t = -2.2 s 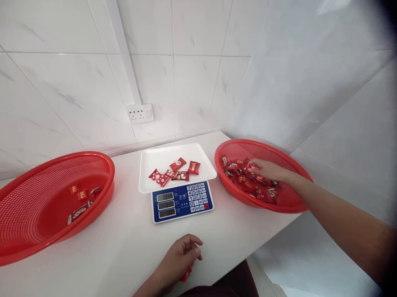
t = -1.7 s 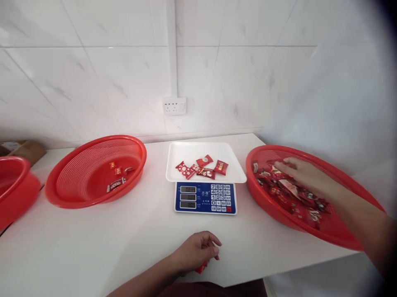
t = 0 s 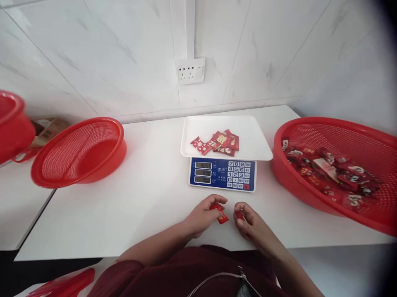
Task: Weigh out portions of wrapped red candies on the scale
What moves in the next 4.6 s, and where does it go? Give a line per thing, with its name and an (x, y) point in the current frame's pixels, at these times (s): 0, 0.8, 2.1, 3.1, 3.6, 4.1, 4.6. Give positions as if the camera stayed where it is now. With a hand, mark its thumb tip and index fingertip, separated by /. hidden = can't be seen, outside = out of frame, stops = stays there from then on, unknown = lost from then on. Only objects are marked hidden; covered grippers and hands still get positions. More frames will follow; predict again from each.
red plastic basket: (81, 153) (81, 153) (88, 151) (139, 149) (134, 151) stops
red candy with gold lettering: (221, 215) (230, 208) (226, 211) (226, 210) (216, 216) (205, 200) (207, 201)
red candy with round logo: (239, 215) hidden hidden hidden (226, 220) (220, 208) (220, 210)
left hand: (222, 214)/(226, 202) (221, 179)/(217, 162) (130, 159)/(113, 149) (191, 154)/(191, 147) (219, 218)/(225, 217) (211, 203)/(210, 206) (216, 204)/(212, 207)
right hand: (235, 216)/(235, 212) (229, 213)/(225, 219) (226, 216)/(222, 220) (226, 215)/(221, 217) (219, 218)/(216, 222) (213, 205)/(212, 212) (211, 208)/(212, 215)

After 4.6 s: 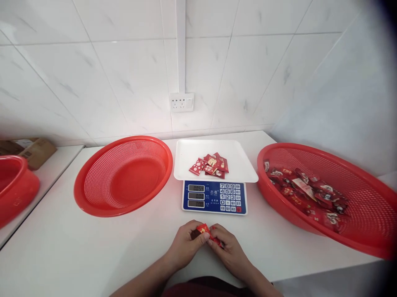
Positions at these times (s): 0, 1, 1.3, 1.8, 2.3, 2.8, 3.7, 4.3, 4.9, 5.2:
red candy with gold lettering: (203, 229) (207, 237) (209, 240) (210, 243) (212, 239) (211, 242) (209, 245) stops
red candy with white dots: (197, 167) (197, 167) (197, 167) (197, 167) (197, 167) (203, 164) (194, 154) (176, 162) (159, 171) (159, 171)
red candy with gold emblem: (212, 162) (212, 162) (212, 162) (212, 162) (212, 162) (212, 162) (212, 162) (212, 162) (221, 159) (205, 149)
left hand: (211, 233)/(208, 236) (213, 237)/(202, 237) (211, 236)/(204, 238) (211, 236)/(203, 240) (203, 211)/(201, 211) (202, 170)/(207, 154) (199, 152)/(201, 155) (168, 157)/(161, 149) (227, 162)/(225, 149) (212, 151)/(209, 146)
right hand: (207, 237)/(208, 247) (209, 245)/(209, 252) (208, 244)/(208, 251) (209, 247)/(210, 255) (216, 244)/(221, 256) (216, 244)/(221, 257) (213, 248)/(215, 259) (212, 251)/(214, 263) stops

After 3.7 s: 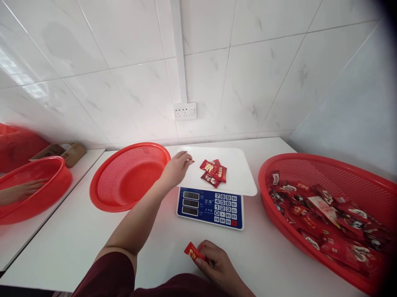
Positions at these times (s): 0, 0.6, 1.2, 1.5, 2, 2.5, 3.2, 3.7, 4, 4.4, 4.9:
red plastic basket: (129, 176) (129, 176) (129, 176) (129, 176) (129, 176) (129, 176) (129, 176) (129, 176) (129, 176) (129, 176) (108, 171)
red candy with gold lettering: (193, 252) (192, 253) (192, 250) (191, 251) (189, 254) (191, 251) (191, 251) (191, 253) (191, 252) (199, 230) (203, 169)
red candy with white dots: (188, 162) (171, 169) (156, 176) stops
red candy with gold emblem: (208, 167) (208, 167) (218, 168) (201, 157) (113, 183) stops
dark red candy packet: (211, 180) (211, 180) (211, 180) (211, 180) (211, 180) (215, 175) hidden hidden hidden (129, 176) (129, 176)
left hand: (190, 160)/(193, 163) (162, 164)/(157, 156) (223, 171)/(223, 158) (208, 160)/(206, 154) (190, 175)/(190, 159) (216, 180)/(220, 170) (210, 175)/(214, 171) (158, 175)/(160, 166) unknown
right hand: (195, 257)/(198, 268) (193, 258)/(197, 272) (194, 258)/(197, 269) (193, 259)/(196, 269) (192, 262)/(196, 273) (193, 261)/(200, 273) (192, 262)/(198, 274) (191, 263)/(195, 273) (191, 262)/(195, 272) (198, 237)/(201, 250) (210, 181)/(210, 170)

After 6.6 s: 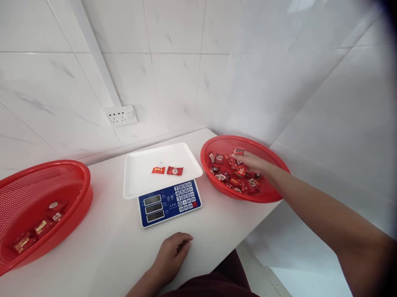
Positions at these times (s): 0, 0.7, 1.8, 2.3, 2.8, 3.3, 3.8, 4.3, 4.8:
red and black candy packet: (239, 153) (229, 145) (158, 179) stops
left hand: (189, 242)/(193, 241) (188, 245)/(194, 242) (188, 250)/(194, 244) (187, 247)/(193, 244) (189, 243)/(193, 241) stops
right hand: (231, 157)/(231, 157) (220, 152)/(221, 151) (173, 172)/(170, 163) (216, 152)/(215, 147) (240, 167)/(238, 163) (240, 191)/(232, 170) (234, 177)/(229, 173) (232, 183)/(224, 178) (224, 166)/(223, 163)

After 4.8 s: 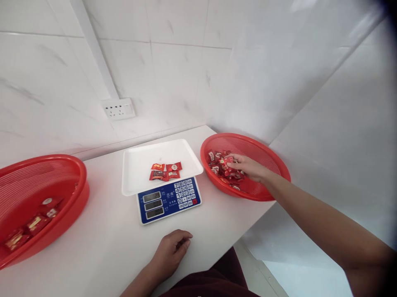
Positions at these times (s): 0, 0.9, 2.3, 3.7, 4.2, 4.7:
left hand: (189, 240)/(194, 238) (189, 247)/(194, 240) (188, 248)/(194, 241) (188, 240)/(194, 238) stops
right hand: (226, 163)/(225, 160) (171, 174)/(169, 171) (155, 165)/(156, 163) (233, 174)/(227, 174) unknown

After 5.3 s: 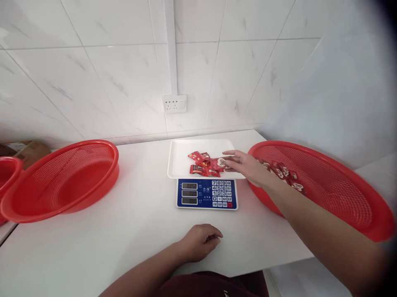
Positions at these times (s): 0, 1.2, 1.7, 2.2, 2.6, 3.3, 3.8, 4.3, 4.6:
red plastic basket: (63, 181) (63, 181) (63, 181) (80, 179) (119, 171) (127, 171) stops
red candy with white label: (223, 163) (208, 165) (208, 165) (208, 165) (208, 165) (209, 165) (195, 148) (162, 142) (143, 172)
left hand: (217, 240)/(224, 238) (218, 239)/(222, 244) (193, 183)/(192, 173) (135, 175)/(121, 168) (169, 174)/(159, 161) (215, 174)/(211, 155) (198, 152)/(199, 145) (168, 144)/(161, 136) (148, 147)/(146, 144)
right hand: (224, 160)/(222, 154) (217, 224)/(213, 225) (217, 228)/(212, 227) (217, 234)/(210, 236) stops

